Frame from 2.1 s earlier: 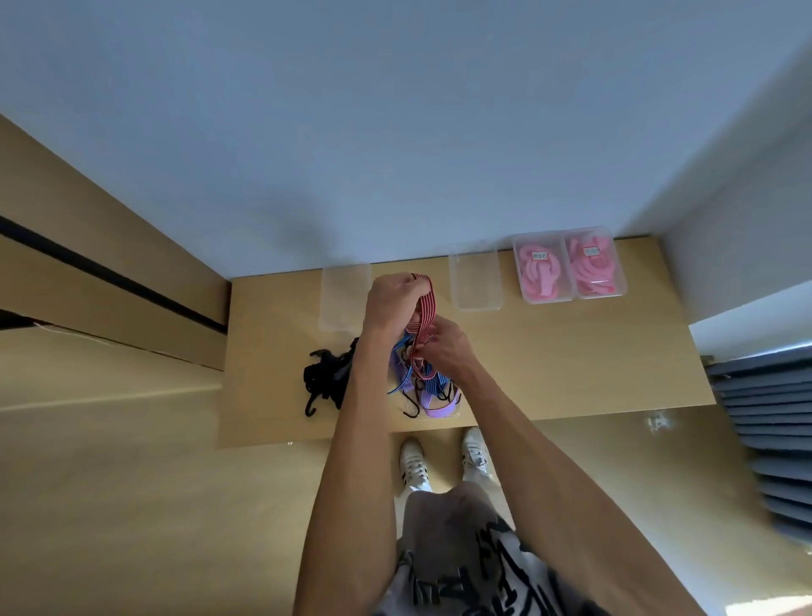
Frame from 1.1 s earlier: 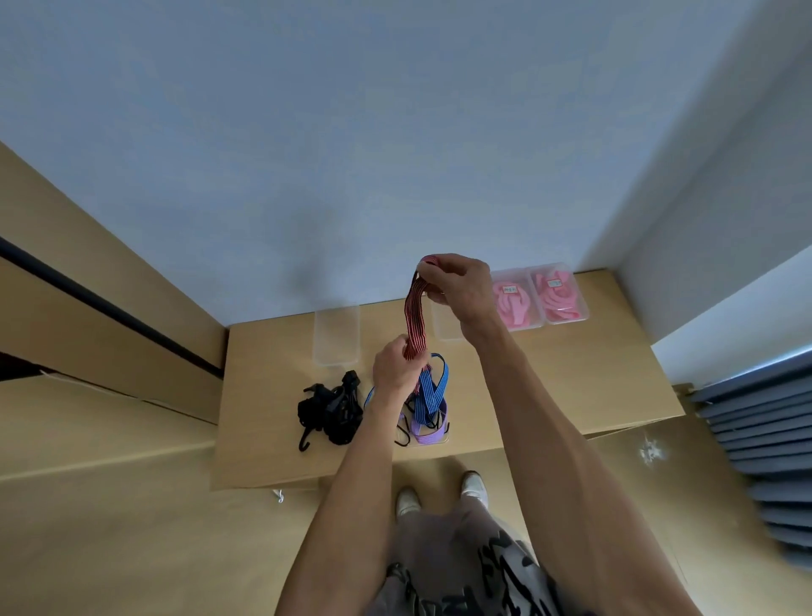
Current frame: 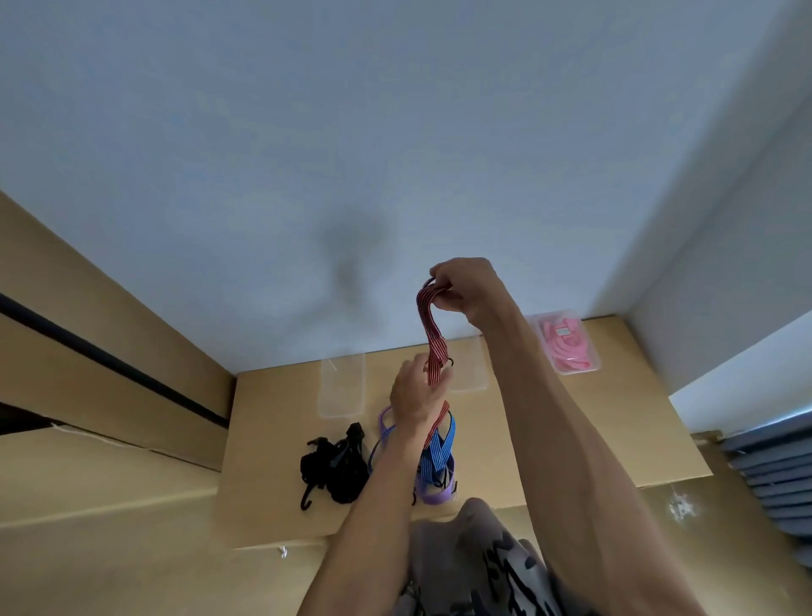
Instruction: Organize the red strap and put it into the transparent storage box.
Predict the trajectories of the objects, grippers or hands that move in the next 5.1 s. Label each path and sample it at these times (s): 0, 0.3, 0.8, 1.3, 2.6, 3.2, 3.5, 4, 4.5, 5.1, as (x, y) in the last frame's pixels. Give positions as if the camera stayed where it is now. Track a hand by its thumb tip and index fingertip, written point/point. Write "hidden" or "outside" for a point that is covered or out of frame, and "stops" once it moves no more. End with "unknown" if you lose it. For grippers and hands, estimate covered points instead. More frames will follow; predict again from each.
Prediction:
red striped strap with hooks: (433, 333) (433, 330) (436, 311) (430, 353) (402, 339) (426, 312) (437, 294) (413, 284) (416, 265) (397, 254)
left hand: (447, 362)/(436, 369) (447, 355)/(442, 361) (423, 312)/(431, 298) (420, 353)/(410, 358) (420, 282)/(425, 283) (409, 242)/(413, 238) (381, 250)/(388, 246) (384, 278)/(407, 282) (403, 261)/(415, 260) (375, 257)/(384, 256)
right hand: (444, 292)/(439, 288) (455, 292)/(444, 287) (480, 312)/(451, 326) (457, 334)/(459, 332) (455, 241)/(459, 251) (420, 265)/(415, 273) (419, 300)/(420, 265) (431, 259)/(422, 258) (430, 265)/(427, 269) (421, 273)/(406, 265)

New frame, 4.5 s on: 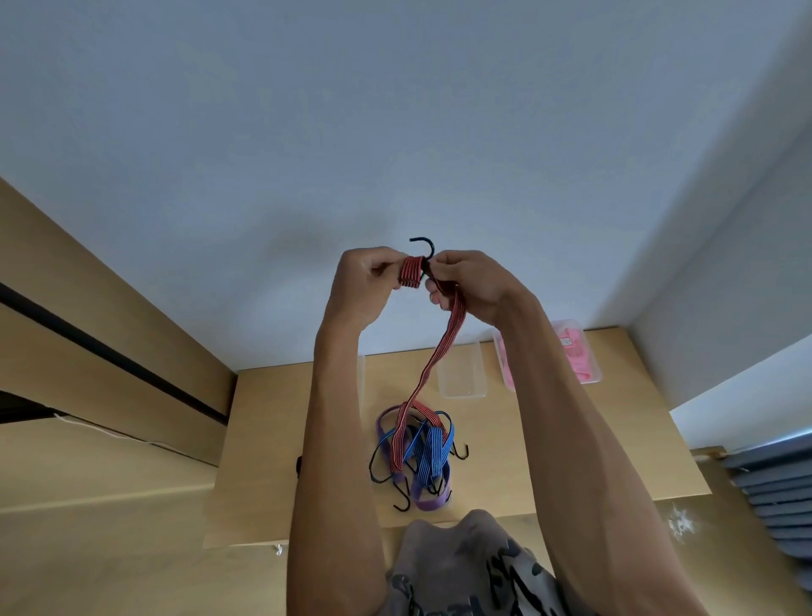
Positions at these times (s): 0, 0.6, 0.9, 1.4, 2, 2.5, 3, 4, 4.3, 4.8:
red striped strap with hooks: (416, 273) (398, 261) (393, 267) (426, 315) (425, 288) (414, 277) (423, 277) (396, 280) (400, 276) (408, 304)
left hand: (403, 268)/(415, 268) (375, 263)/(385, 262) (363, 264)/(374, 267) (402, 304)/(414, 306) (412, 296)/(425, 295) (394, 285)/(404, 281) (398, 282)/(407, 261) (393, 285)/(383, 273) (392, 289)/(390, 269) (398, 306)/(400, 302)
right hand: (430, 273)/(427, 277) (421, 280)/(406, 272) (420, 277)/(407, 263) (427, 290)/(409, 285) (425, 282)/(426, 287) (440, 285)/(422, 292) (440, 286)/(428, 284) (431, 307)/(422, 310) (432, 317)/(428, 318) (432, 310)/(400, 302)

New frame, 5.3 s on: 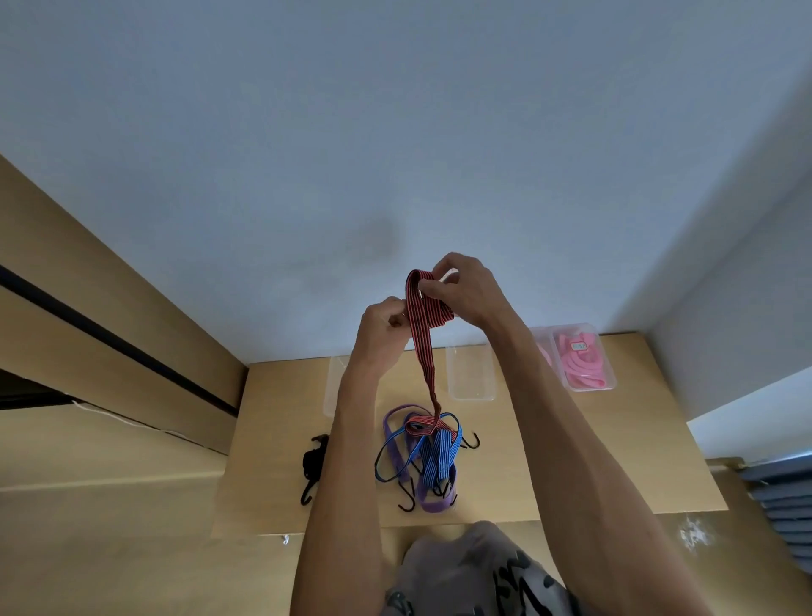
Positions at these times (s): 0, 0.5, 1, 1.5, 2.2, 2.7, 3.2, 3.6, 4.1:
red striped strap with hooks: (424, 305) (436, 306) (440, 283) (438, 276) (430, 278) (427, 275) (423, 277) (428, 240) (440, 176)
left hand: (413, 322)/(421, 321) (412, 311)/(410, 313) (423, 286)/(426, 282) (424, 275)/(426, 273) (413, 276)/(417, 274) (411, 272)/(415, 273) (411, 276)/(401, 265) (411, 244)/(417, 239) (441, 286)/(446, 289)
right hand: (424, 281)/(434, 288) (434, 287)/(448, 283) (439, 255)/(448, 269) (439, 278)/(443, 268) (443, 275)/(440, 271) (436, 280)/(435, 266) (428, 276)/(434, 261) (429, 243)/(434, 223) (457, 165)/(458, 153)

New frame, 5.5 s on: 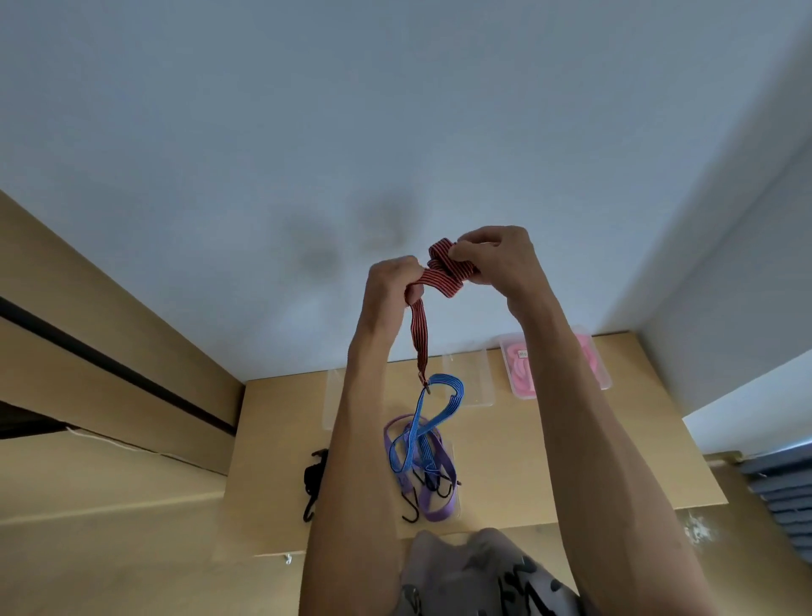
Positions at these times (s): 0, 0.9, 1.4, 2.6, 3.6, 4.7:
red striped strap with hooks: (443, 269) (438, 343) (449, 407) (454, 397) (426, 206) (413, 231)
blue striped strap with hooks: (425, 425) (421, 417) (418, 410) (422, 442) stops
left hand: (419, 278)/(410, 289) (405, 331)/(419, 316) (419, 416)/(422, 420) (441, 397)/(437, 405) (410, 192)/(417, 202) (409, 247)/(391, 211)
right hand: (457, 252)/(456, 249) (444, 346)/(438, 345) (459, 405)/(465, 412) (461, 369)/(471, 376) (437, 226)/(437, 194) (426, 230)/(415, 221)

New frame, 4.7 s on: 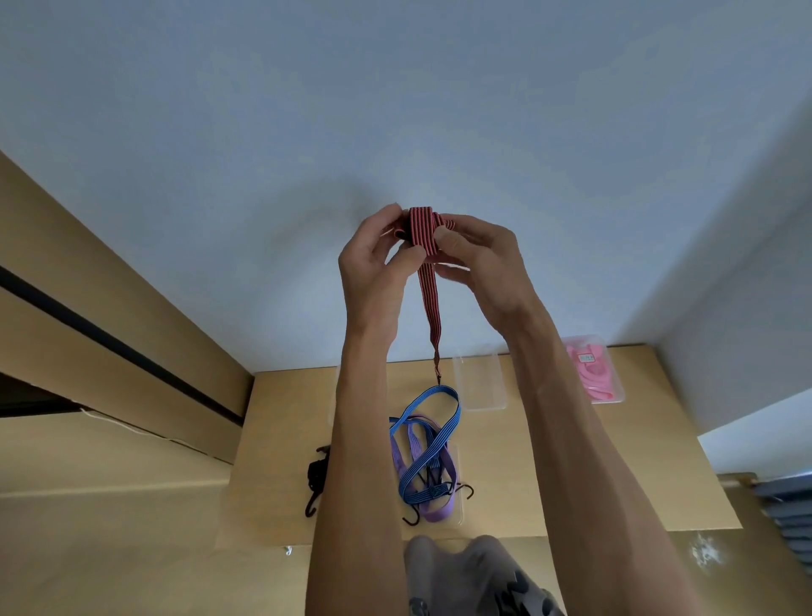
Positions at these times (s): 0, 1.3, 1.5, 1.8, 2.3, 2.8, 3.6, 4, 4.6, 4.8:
red striped strap with hooks: (425, 234) (424, 248) (425, 247) (429, 253) (423, 250) (439, 258) (436, 253) (440, 259) (431, 262) (434, 248)
left hand: (420, 250)/(403, 212) (417, 263)/(407, 225) (423, 270)/(410, 224) (408, 242)/(416, 262) (413, 262)/(410, 250) (410, 251)/(421, 261) (439, 279)/(424, 260) (412, 254)/(426, 254) (415, 248)/(425, 236) (419, 242)/(425, 229)
right hand: (439, 233)/(428, 223) (440, 240)/(432, 219) (438, 241)/(434, 217) (435, 254)/(436, 231) (421, 264)/(422, 229) (434, 268)/(443, 237) (444, 257)/(437, 230) (439, 275)/(447, 235) (430, 293)/(432, 245) (418, 283)/(431, 237)

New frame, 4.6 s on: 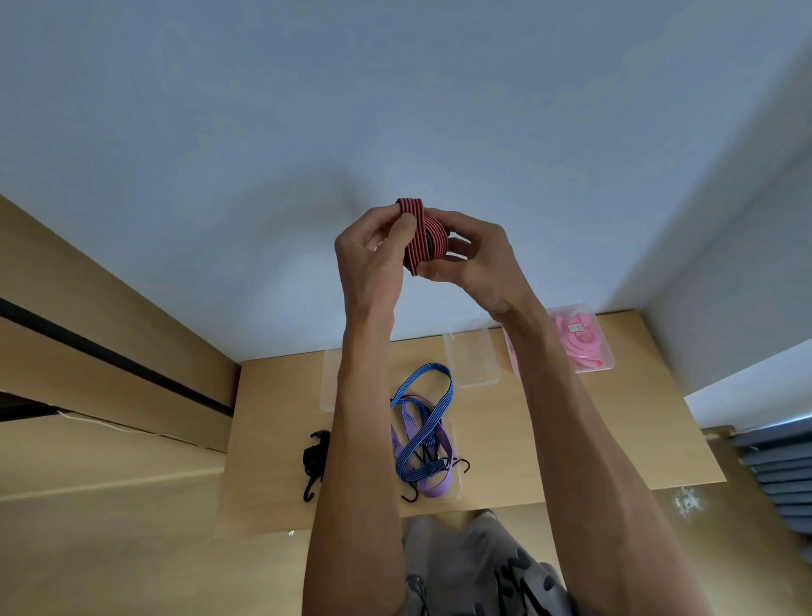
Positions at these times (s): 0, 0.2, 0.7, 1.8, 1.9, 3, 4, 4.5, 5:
red striped strap with hooks: (422, 236) (425, 222) (419, 229) (426, 220) (430, 218) (463, 211) (468, 221) (449, 227) (453, 221)
left hand: (405, 222)/(415, 209) (409, 215)/(415, 201) (406, 214)/(412, 204) (419, 234)/(411, 208) (425, 231)/(417, 203) (427, 274)/(435, 280) (433, 274)/(447, 287) (430, 247)/(428, 249) (437, 260)/(445, 243)
right hand: (423, 270)/(422, 218) (409, 260)/(421, 209) (429, 246)/(433, 212) (437, 233)/(431, 192) (441, 234)/(435, 195) (456, 232)/(476, 192) (453, 235)/(473, 199) (443, 250)/(453, 213) (448, 245)/(460, 218)

